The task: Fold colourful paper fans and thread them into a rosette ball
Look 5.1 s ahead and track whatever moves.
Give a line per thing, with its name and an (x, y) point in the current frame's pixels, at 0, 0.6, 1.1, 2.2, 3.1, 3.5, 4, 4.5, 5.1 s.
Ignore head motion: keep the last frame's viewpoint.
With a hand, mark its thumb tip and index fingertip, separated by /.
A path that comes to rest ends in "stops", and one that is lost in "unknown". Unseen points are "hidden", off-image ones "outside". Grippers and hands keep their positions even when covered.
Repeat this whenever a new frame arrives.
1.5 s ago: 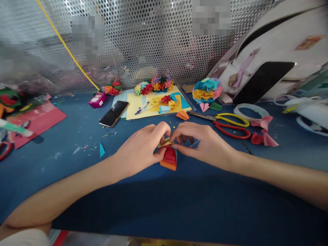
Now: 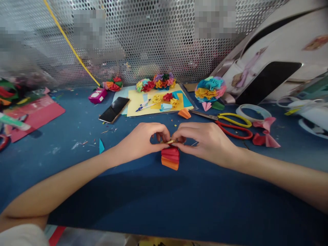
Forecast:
multicoloured paper fan rosette: (170, 154) (172, 156) (173, 156) (173, 156) (173, 156) (174, 158) (174, 160) stops
left hand: (167, 145)/(168, 144) (168, 144)/(170, 145) (164, 144)/(171, 144) (164, 142)/(173, 144) (170, 142)/(170, 140) (170, 144)/(168, 144) (171, 147)/(172, 147) stops
right hand: (174, 140)/(174, 143) (175, 144)/(179, 144) (176, 142)/(180, 145) (175, 143)/(180, 145) (175, 143)/(179, 146) (172, 144)/(180, 147) (175, 143)/(182, 147) (173, 143)/(182, 147) (174, 141)/(174, 142)

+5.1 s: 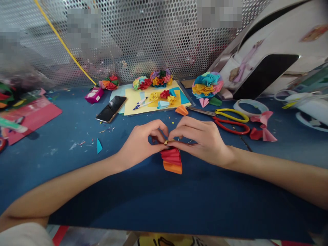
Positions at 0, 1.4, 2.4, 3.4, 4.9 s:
multicoloured paper fan rosette: (172, 158) (172, 162) (159, 145) (167, 154) (162, 154)
left hand: (167, 146)/(165, 139) (167, 146)/(166, 135) (160, 131)/(160, 134) (166, 137)/(167, 139) (162, 135)/(164, 140)
right hand: (170, 139)/(170, 140) (170, 140)/(172, 143) (187, 131)/(189, 140) (178, 134)/(177, 139) (175, 133)/(177, 135)

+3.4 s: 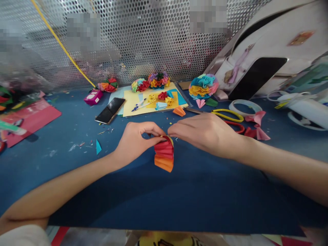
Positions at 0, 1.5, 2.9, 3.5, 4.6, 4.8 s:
multicoloured paper fan rosette: (165, 153) (160, 153) (161, 157) (163, 160) stops
left hand: (164, 137)/(165, 139) (160, 135)/(162, 139) (157, 140)/(162, 145) (159, 143)/(162, 147) stops
right hand: (174, 134)/(174, 138) (172, 133)/(174, 135) (169, 139)/(171, 141) (170, 140)/(170, 144) (170, 140)/(172, 144) (170, 141)/(173, 146)

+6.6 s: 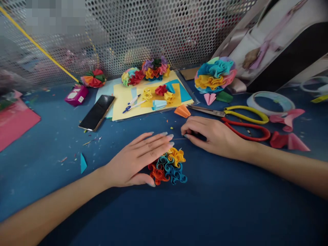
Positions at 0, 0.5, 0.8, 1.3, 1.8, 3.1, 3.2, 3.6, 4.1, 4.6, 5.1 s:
multicoloured paper fan rosette: (167, 166) (165, 166) (169, 171) (165, 173) (162, 172) (163, 170) (163, 170) (163, 170) (162, 175) (165, 178) (154, 148)
orange folded paper fan: (183, 111) (183, 111) (183, 111) (183, 111) (183, 111) (183, 111) (183, 111) (183, 111) (180, 112) (187, 122) (188, 126)
thin sewing needle: (179, 139) (179, 140) (179, 140) (179, 139) (179, 138) (178, 138) (178, 139) (178, 139) (184, 144) stops
left hand: (158, 190)/(175, 144) (158, 208)/(168, 134) (162, 198)/(175, 146) (160, 196)/(167, 140) (160, 191)/(172, 141) (159, 199)/(168, 137) (158, 196)/(167, 134) (155, 175)/(164, 134) (153, 186)/(168, 145) (159, 209)/(184, 174) (144, 146)/(156, 136)
right hand: (187, 133)/(184, 136) (187, 133)/(185, 137) (188, 133)/(184, 136) (187, 133)/(184, 136) (187, 133)/(184, 136) (185, 133)/(183, 137) (186, 133)/(183, 136) (185, 135)/(184, 137) (188, 125)/(177, 110) (189, 126)/(177, 120) (190, 133)/(179, 127)

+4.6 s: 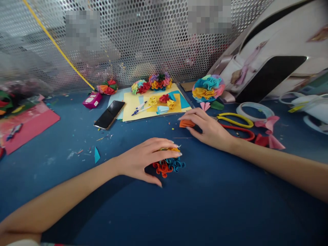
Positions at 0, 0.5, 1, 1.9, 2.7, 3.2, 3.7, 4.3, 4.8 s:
multicoloured paper fan rosette: (168, 162) (160, 138) (160, 138) (156, 134) (162, 140) (170, 152) (166, 148) (159, 145) (156, 142)
orange folded paper fan: (187, 124) (187, 127) (188, 124) (197, 155) (194, 171) (197, 156) (197, 151) (194, 147) (181, 134)
left hand: (162, 187)/(182, 157) (153, 134)/(161, 129) (162, 151)/(161, 129) (155, 138)/(155, 128) (170, 156)/(162, 134) (163, 143)/(170, 140) (159, 141)/(167, 135) (153, 139)/(160, 130) (153, 140)/(156, 127)
right hand: (188, 126)/(178, 121) (188, 131)/(179, 125) (194, 128)/(194, 127) (198, 157)/(190, 144) (195, 178)/(182, 164) (200, 162)/(187, 148) (199, 155)/(188, 146) (185, 155)/(181, 149) (179, 140)/(171, 132)

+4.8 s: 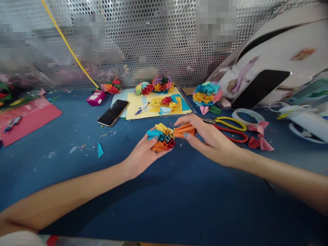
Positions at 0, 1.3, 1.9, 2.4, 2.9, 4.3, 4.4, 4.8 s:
orange folded paper fan: (185, 131) (180, 136) (182, 133) stops
left hand: (160, 135)/(161, 124) (163, 142)/(163, 124) (167, 145)/(161, 121) (172, 158)/(155, 122) (172, 159)/(154, 123) (173, 160)/(156, 124) (171, 161)/(156, 124) (162, 152)/(161, 123)
right hand: (184, 135)/(176, 128) (180, 137)/(175, 131) (181, 136)/(172, 121) (179, 139)/(173, 120) (181, 140)/(172, 122) stops

